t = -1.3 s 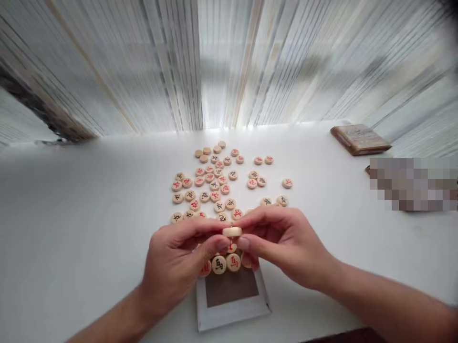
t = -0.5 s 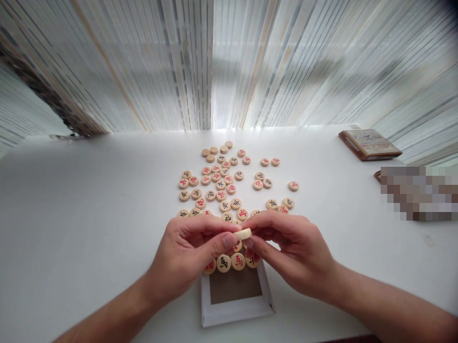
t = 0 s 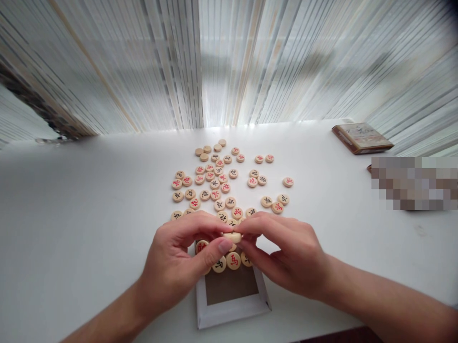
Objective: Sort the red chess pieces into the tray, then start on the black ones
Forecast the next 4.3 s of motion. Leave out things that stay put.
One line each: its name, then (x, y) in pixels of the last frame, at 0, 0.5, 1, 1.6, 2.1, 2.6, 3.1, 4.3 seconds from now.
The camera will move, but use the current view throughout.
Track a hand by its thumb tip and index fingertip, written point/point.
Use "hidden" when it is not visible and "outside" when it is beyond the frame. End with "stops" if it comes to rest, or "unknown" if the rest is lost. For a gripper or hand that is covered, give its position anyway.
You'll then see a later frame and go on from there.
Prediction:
wooden chess piece with black 車 character: (232, 237) (233, 229) (237, 233) (237, 240) (234, 235) (234, 228) (231, 234) (248, 262)
left hand: (232, 239)/(236, 232) (232, 228)/(238, 223) (235, 245)/(239, 225) (238, 249)/(245, 231) (232, 244)/(236, 229) (229, 232)/(246, 231) (231, 234)/(243, 244) (210, 215)/(224, 226)
right hand: (243, 241)/(235, 240) (234, 243)/(234, 232) (230, 262)/(237, 231) (234, 265)/(240, 236) (230, 255)/(233, 232) (240, 233)/(229, 223) (236, 246)/(227, 233) (252, 268)/(267, 274)

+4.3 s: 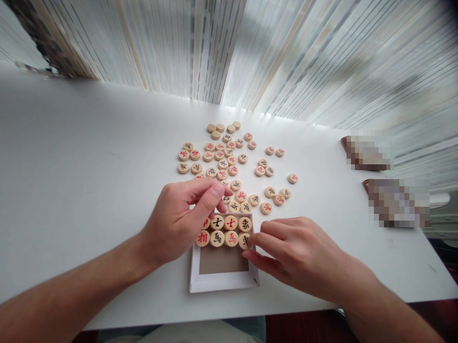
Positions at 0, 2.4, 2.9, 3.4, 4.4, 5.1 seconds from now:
wooden chess piece with red 車 character: (270, 151) (270, 151) (270, 151) (270, 151) (270, 151) (280, 167)
left hand: (223, 187)/(230, 203) (193, 165)/(193, 185) (191, 165)/(192, 183) (181, 156)/(183, 172) (190, 163)/(189, 171) (193, 166)/(193, 174)

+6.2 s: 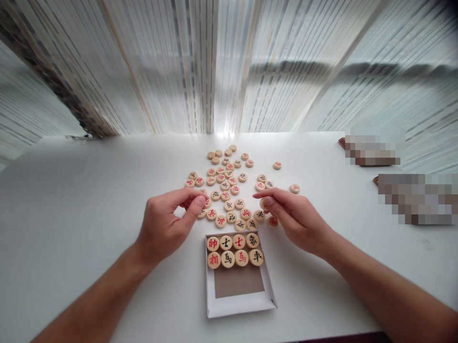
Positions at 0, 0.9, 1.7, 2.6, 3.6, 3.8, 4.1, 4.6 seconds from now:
wooden chess piece with red 車 character: (263, 203) (225, 214) (229, 225) (235, 222) (238, 220) (238, 219) (239, 220) (236, 218)
left hand: (204, 199)/(207, 205) (229, 217)/(232, 214) (236, 228)/(239, 223) (235, 224)/(243, 212) (235, 226)/(245, 217) (234, 225)/(247, 216) (237, 231)/(242, 211) (234, 228)/(240, 211)
right hand: (266, 200)/(255, 201) (231, 221)/(225, 208) (234, 231)/(238, 221) (231, 229)/(235, 221) (232, 229)/(236, 220) (235, 224)/(234, 220) (240, 216)/(236, 217) (237, 236)/(235, 208)

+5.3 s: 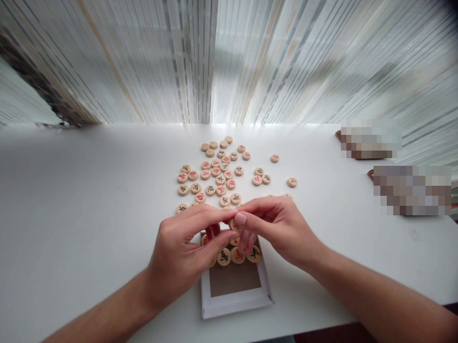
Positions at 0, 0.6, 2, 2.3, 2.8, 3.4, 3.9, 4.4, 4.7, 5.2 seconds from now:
wooden chess piece with red 車 character: (235, 222) (233, 222) (239, 227) (236, 226) (232, 213) (233, 216) (232, 214) (231, 217) (234, 213) (231, 213)
left hand: (233, 230)/(245, 215) (234, 234)/(236, 215) (234, 235)/(243, 227) (236, 236)/(241, 225) (226, 221)/(232, 210) (229, 225)/(230, 209) (236, 228)/(231, 212) (241, 237)/(233, 215) (239, 227)/(239, 204) (229, 219)/(236, 197)
right hand: (231, 224)/(225, 220) (233, 244)/(222, 213) (231, 258)/(234, 231) (231, 243)/(233, 232) (230, 230)/(228, 210) (233, 222)/(225, 203) (235, 221)/(225, 202) (233, 220)/(220, 204) (234, 229)/(229, 208) (241, 218)/(236, 209)

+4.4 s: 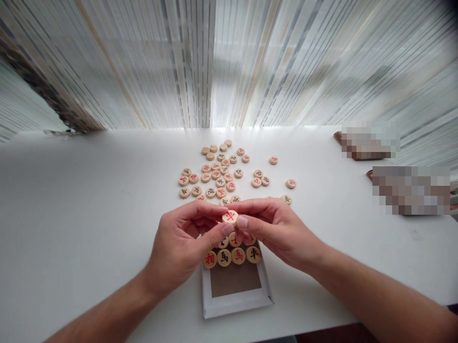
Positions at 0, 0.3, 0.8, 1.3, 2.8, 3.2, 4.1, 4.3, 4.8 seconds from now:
left hand: (240, 237)/(232, 216) (238, 228)/(237, 206) (229, 220)/(235, 199) (236, 225)/(239, 207) (242, 238)/(239, 218) (246, 237)/(241, 225) (236, 223)/(239, 210) (231, 217)/(239, 211) (235, 232)/(239, 208)
right hand: (232, 221)/(220, 206) (233, 230)/(228, 210) (239, 219)/(235, 211) (237, 233)/(236, 217) (238, 215)/(232, 221) (235, 222)/(232, 221) (233, 234)/(231, 216) (230, 233)/(232, 220) (229, 224)/(239, 232)

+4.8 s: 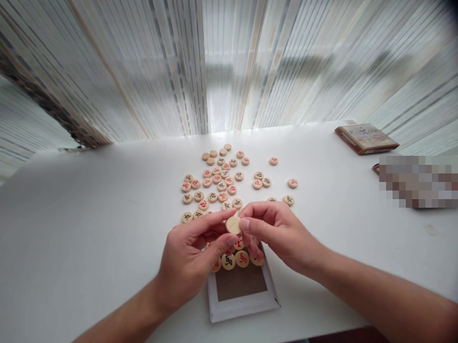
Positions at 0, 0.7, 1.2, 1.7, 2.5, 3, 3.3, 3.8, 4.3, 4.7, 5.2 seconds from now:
wooden chess piece with red 車 character: (234, 225) (237, 231) (239, 235) (235, 230) (236, 226) (237, 224) (234, 231) (249, 290) (219, 294) (218, 283) (217, 281)
left hand: (237, 236)/(239, 212) (239, 239)/(244, 218) (239, 243)/(247, 225) (235, 241)/(242, 219) unknown
right hand: (229, 228)/(241, 235) (231, 229)/(245, 237) (228, 247)/(245, 238) (232, 233)/(241, 235) (225, 248)/(226, 223) (232, 249)/(227, 214) (236, 241)/(228, 222) (252, 292)/(246, 283) (223, 296)/(221, 299) (223, 287)/(220, 290) (223, 285)/(221, 288)

